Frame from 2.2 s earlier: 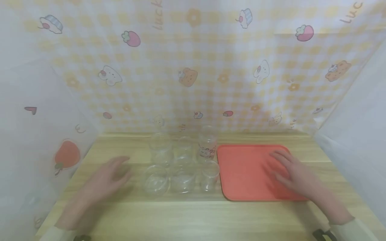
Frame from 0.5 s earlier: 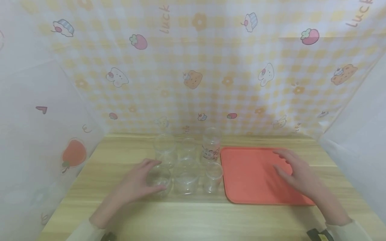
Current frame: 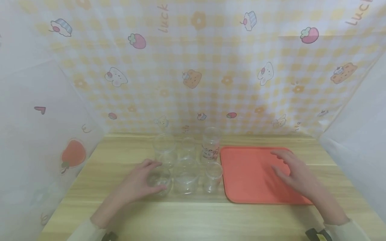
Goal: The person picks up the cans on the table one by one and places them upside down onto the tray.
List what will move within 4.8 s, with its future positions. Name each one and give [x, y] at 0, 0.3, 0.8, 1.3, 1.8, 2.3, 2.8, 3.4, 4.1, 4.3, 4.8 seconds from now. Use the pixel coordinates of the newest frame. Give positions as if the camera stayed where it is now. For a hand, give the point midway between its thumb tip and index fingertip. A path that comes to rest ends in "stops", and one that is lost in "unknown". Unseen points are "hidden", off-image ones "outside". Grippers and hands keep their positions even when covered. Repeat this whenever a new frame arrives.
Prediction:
short wide clear plastic can: [159, 180] [159, 180] [160, 180] [157, 180] [154, 178] [150, 176] [147, 175] [147, 171] [146, 165] [146, 165] [147, 162]
left hand: [161, 177] [160, 177] [161, 177] [158, 176] [154, 173] [149, 171] [144, 169] [143, 166] [141, 161] [140, 160] [139, 158]
right hand: [271, 161] [270, 162] [267, 161] [264, 160] [265, 160] [264, 159] [263, 158] [264, 158] [263, 158] stops

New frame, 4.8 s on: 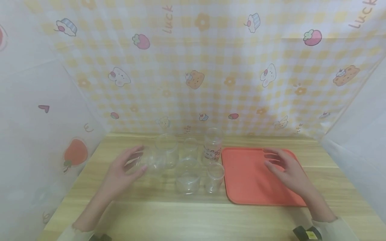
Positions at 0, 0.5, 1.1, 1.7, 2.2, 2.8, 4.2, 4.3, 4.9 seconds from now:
short wide clear plastic can: [150, 161] [151, 160] [155, 159] [159, 157] [162, 154] [164, 152] [169, 151] stops
left hand: [142, 157] [141, 155] [142, 153] [145, 153] [147, 151] [151, 149] [157, 148] stops
right hand: [263, 157] [261, 156] [259, 155] [258, 154] [256, 152] [253, 151] [247, 150] stops

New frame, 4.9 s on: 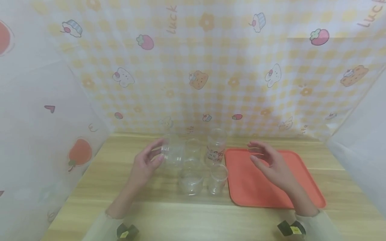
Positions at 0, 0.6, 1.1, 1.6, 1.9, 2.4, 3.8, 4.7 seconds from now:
short wide clear plastic can: [173, 152] [174, 151] [175, 152] [178, 151] [179, 151] [181, 151] [184, 149] [186, 149]
left hand: [160, 149] [161, 149] [162, 148] [165, 147] [166, 147] [168, 146] [171, 144] [172, 144]
right hand: [250, 152] [248, 152] [247, 152] [244, 151] [243, 152] [241, 151] [235, 149] [231, 150]

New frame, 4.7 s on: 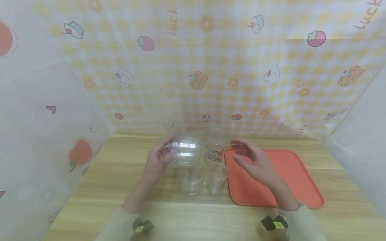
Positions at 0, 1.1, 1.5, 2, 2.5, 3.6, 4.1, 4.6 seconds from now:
short wide clear plastic can: [186, 149] [191, 147] [195, 147] [199, 146] [203, 146] [206, 148] [207, 148] [211, 148]
left hand: [173, 144] [178, 142] [183, 141] [187, 141] [192, 141] [195, 144] [195, 151] [195, 158]
right hand: [231, 150] [225, 149] [223, 149] [219, 150] [218, 152] [213, 153] [214, 153] [219, 152]

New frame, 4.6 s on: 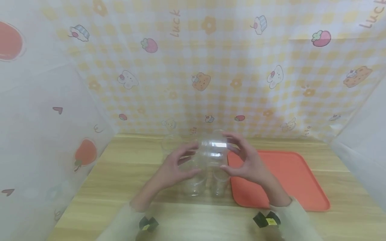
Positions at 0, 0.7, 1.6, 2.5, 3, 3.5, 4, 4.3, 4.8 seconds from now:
short wide clear plastic can: [213, 149] [218, 149] [225, 152] [237, 154] [241, 153] [246, 153] [251, 152] [255, 151] [260, 151]
left hand: [198, 159] [200, 170] stops
right hand: [222, 153] [225, 153] [233, 154] [244, 155] [248, 155] [253, 155] [258, 155] [262, 154] [269, 154]

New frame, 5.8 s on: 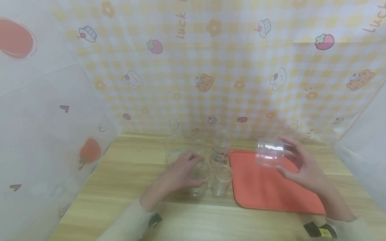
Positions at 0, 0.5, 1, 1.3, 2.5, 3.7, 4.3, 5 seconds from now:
short wide clear plastic can: [270, 153] [272, 153] [274, 154] [275, 154] [281, 156] [294, 159] [300, 167] [296, 165]
right hand: [278, 155] [279, 156] [282, 157] [283, 157] [290, 158] [300, 159] [300, 164] [296, 162]

